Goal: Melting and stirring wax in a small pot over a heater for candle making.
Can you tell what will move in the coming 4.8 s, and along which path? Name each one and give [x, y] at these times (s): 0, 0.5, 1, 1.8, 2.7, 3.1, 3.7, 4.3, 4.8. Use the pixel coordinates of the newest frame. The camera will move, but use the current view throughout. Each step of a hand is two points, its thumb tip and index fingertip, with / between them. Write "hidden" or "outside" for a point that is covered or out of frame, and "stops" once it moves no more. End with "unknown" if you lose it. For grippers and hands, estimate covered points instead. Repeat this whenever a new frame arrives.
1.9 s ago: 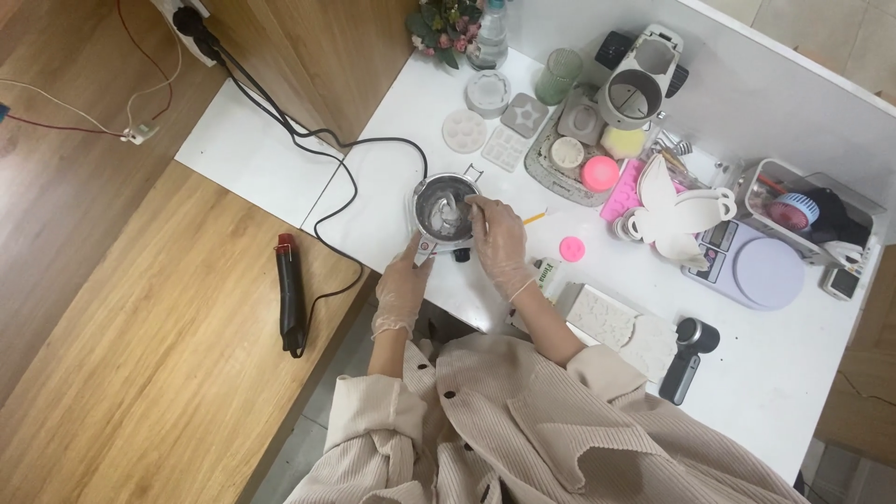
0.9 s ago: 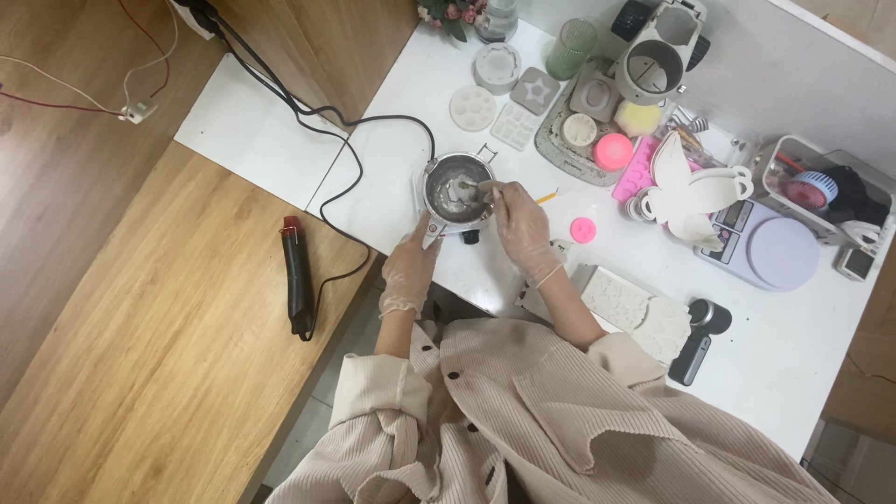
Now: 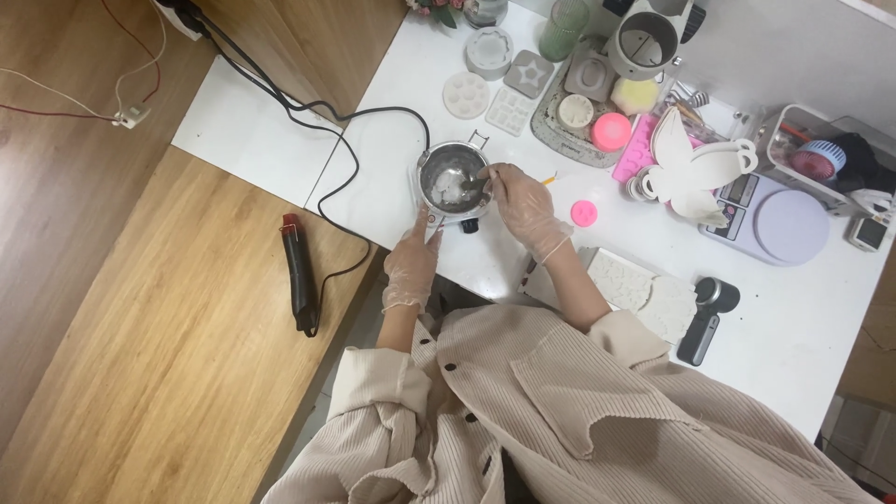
metal stirring spoon: [477, 178] [461, 167] [454, 166] [459, 170] [458, 169] [465, 165] [458, 172] [460, 168] [452, 172]
right hand: [494, 173]/[486, 175] [462, 164]/[466, 165] [455, 158]/[461, 164] [460, 163]/[466, 167] [459, 163]/[462, 163] [462, 158]/[468, 158] [460, 155]/[467, 162] [460, 156]/[465, 167] [452, 165]/[458, 169]

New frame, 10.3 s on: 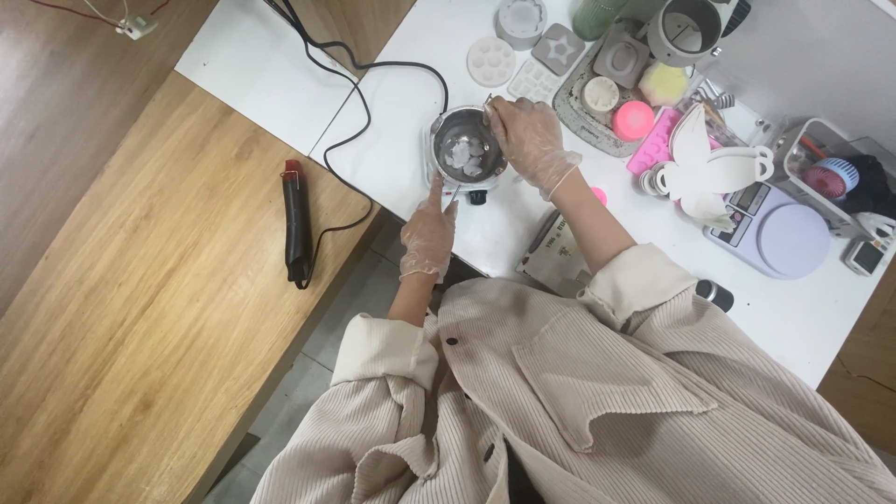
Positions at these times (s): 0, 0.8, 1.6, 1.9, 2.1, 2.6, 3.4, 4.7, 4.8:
metal stirring spoon: [486, 123] [482, 135] [474, 135] [500, 122] [504, 130] [487, 137] stops
right hand: [488, 110]/[495, 123] [481, 122]/[491, 129] [479, 120]/[486, 132] [506, 103]/[506, 116] [513, 110]/[511, 125] [509, 107]/[498, 129] [494, 125]/[499, 140] stops

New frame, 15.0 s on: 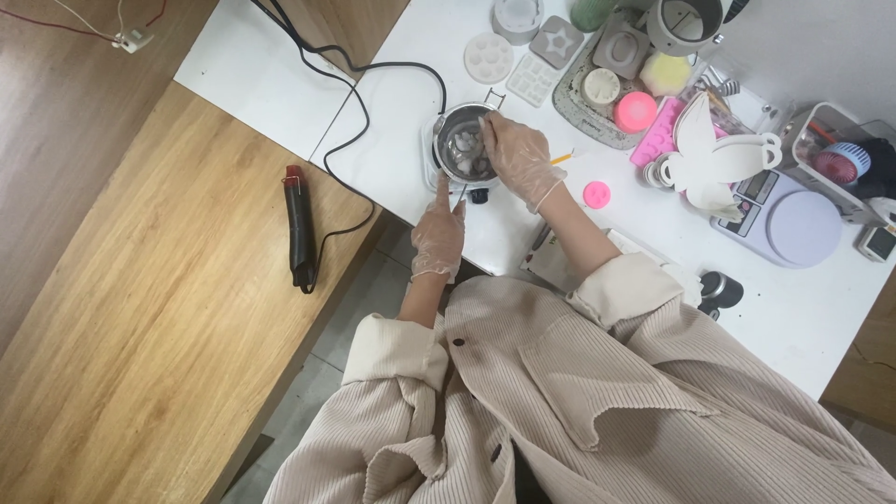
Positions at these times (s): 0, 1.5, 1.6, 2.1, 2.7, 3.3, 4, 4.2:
metal stirring spoon: [482, 130] [497, 120] [488, 128] [492, 120] [505, 134] [487, 124] [502, 119] [483, 123]
right hand: [484, 125]/[490, 128] [502, 105]/[504, 119] [498, 108]/[499, 120] [499, 101]/[506, 115] [506, 125]/[512, 139] [490, 117]/[492, 128] [509, 105]/[513, 119] [494, 115]/[493, 126]

